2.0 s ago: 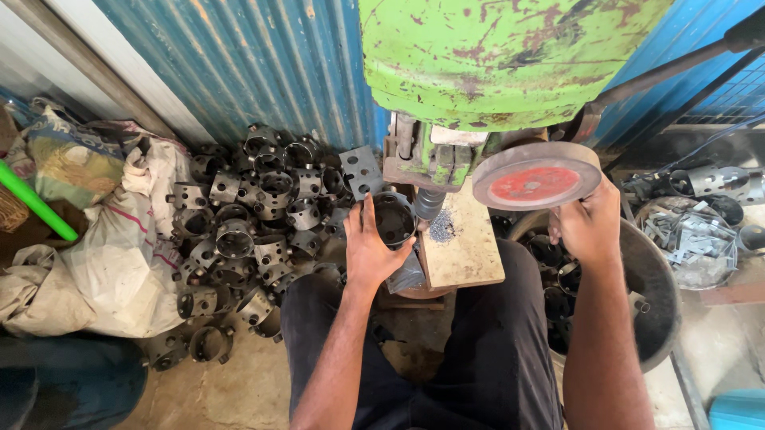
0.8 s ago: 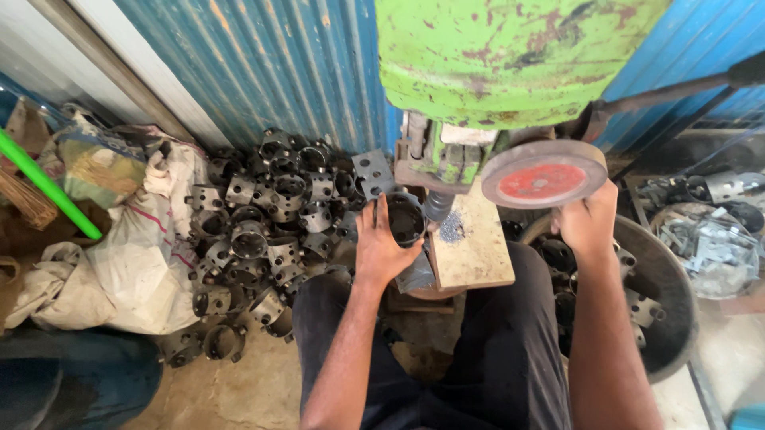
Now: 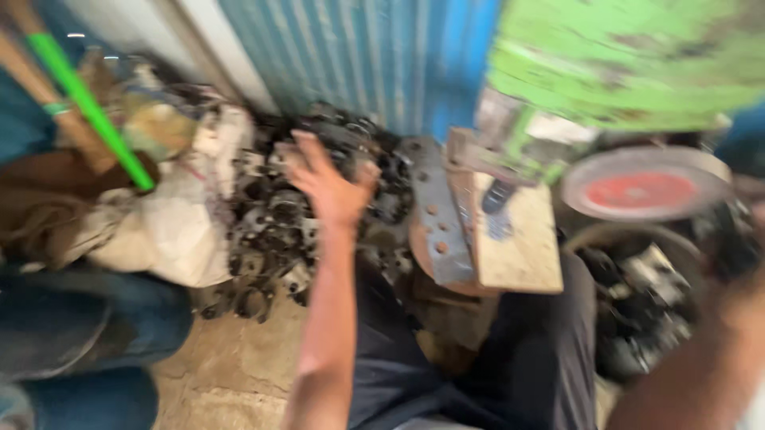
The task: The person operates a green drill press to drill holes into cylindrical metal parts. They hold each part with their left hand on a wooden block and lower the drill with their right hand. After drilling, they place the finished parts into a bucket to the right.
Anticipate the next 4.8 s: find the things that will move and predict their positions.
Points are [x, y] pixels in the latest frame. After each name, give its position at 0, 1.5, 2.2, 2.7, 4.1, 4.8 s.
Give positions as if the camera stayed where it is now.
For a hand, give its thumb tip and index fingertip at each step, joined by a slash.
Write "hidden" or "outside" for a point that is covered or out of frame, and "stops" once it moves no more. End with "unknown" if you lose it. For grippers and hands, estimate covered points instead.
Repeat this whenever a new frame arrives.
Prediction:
silver perforated metal cylinder: hidden [692, 345] [631, 309] hidden [435, 258] [442, 231]
drill press feed lever with black knobs: hidden [703, 130] [695, 133] [715, 117] [684, 122] [690, 121]
left hand: [378, 161]/[297, 124] [733, 316]/[683, 234] [699, 336]/[668, 240] [747, 329]/[678, 229] [733, 327]/[707, 243] [747, 358]/[727, 278]
right hand: [722, 225]/[701, 215] [685, 323]/[680, 325] [582, 297]/[622, 273] [629, 276]/[656, 265] [458, 252]/[463, 242] [460, 214]/[474, 232]

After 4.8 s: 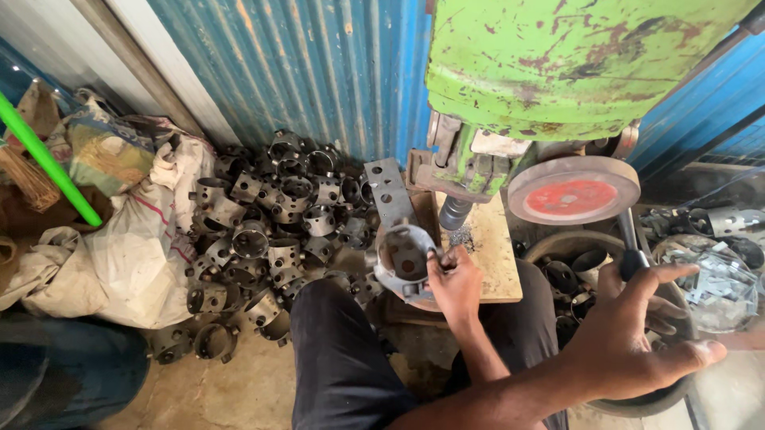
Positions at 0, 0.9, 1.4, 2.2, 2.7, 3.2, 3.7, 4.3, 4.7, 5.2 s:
silver perforated metal cylinder: [405, 258] [408, 249] [418, 239] stops
left hand: [707, 363]/[677, 284] [484, 339]/[477, 275] [433, 267]/[412, 204] stops
right hand: [423, 239]/[439, 256] [635, 215]/[602, 179] [629, 196]/[608, 187] [620, 210]/[595, 185] [596, 206]/[584, 194] [595, 207]/[586, 201] [589, 205]/[582, 192] [587, 208]/[586, 183] stops

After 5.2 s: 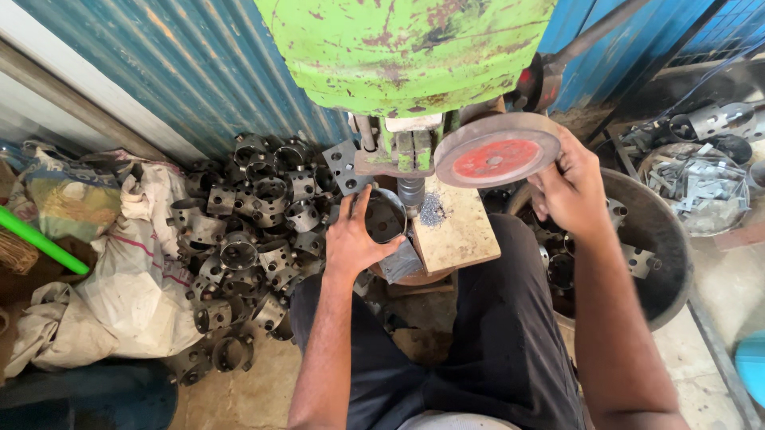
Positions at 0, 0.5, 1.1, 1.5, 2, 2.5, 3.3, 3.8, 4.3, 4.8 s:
right hand: [530, 152]/[521, 128] [542, 141]/[527, 128] [543, 140]/[527, 141] [553, 147]/[534, 144] [540, 141]/[525, 138] [551, 155]/[543, 124] [562, 144]/[534, 128] [566, 146]/[540, 144] [571, 145]/[537, 136] [571, 148]/[541, 134]

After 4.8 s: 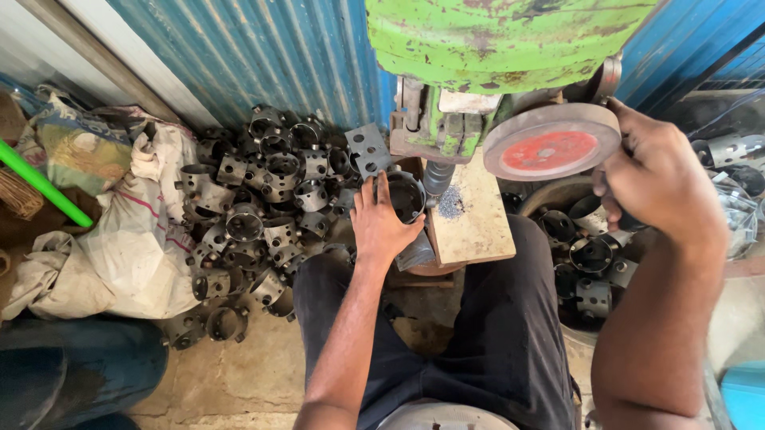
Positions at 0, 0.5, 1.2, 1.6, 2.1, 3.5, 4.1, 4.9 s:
silver perforated metal cylinder: [400, 198] [401, 197] [401, 197] [399, 196] [399, 197] [400, 196] [399, 199] [381, 194]
left hand: [420, 218]/[379, 171] [422, 218]/[379, 170] [412, 225]/[381, 166] [412, 221]/[383, 161] [413, 221]/[384, 162] [412, 220]/[386, 161] [414, 223]/[387, 159] [397, 226]/[371, 158]
right hand: [616, 154]/[586, 136] [586, 150]/[570, 146] [580, 148]/[566, 133] [578, 146]/[565, 131] [579, 144]/[568, 143] [584, 147]/[567, 136] [579, 139]/[563, 133] [600, 151]/[568, 133]

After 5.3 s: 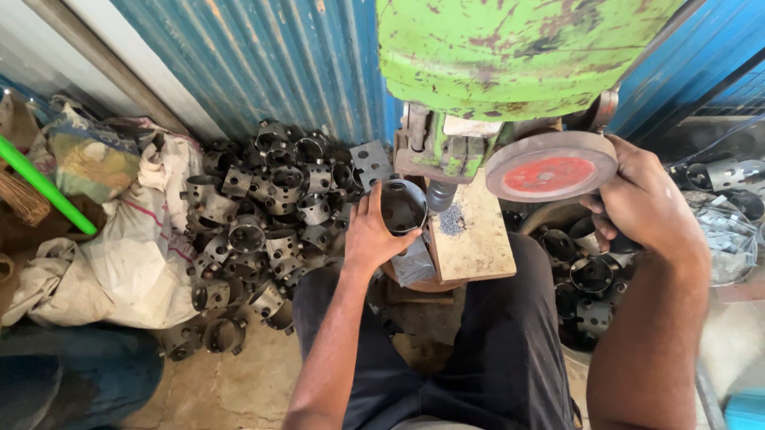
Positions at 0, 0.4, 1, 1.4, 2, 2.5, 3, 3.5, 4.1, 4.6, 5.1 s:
left hand: [420, 232]/[375, 174] [415, 244]/[376, 185] stops
right hand: [596, 179]/[565, 163] [607, 178]/[586, 174] [613, 179]/[589, 172] [615, 189]/[591, 180] [586, 177]/[564, 153] [585, 172]/[568, 147] [584, 173]/[572, 141] [583, 171]/[573, 140] [588, 174]/[581, 138] [585, 167]/[574, 145] [611, 179]/[594, 180]

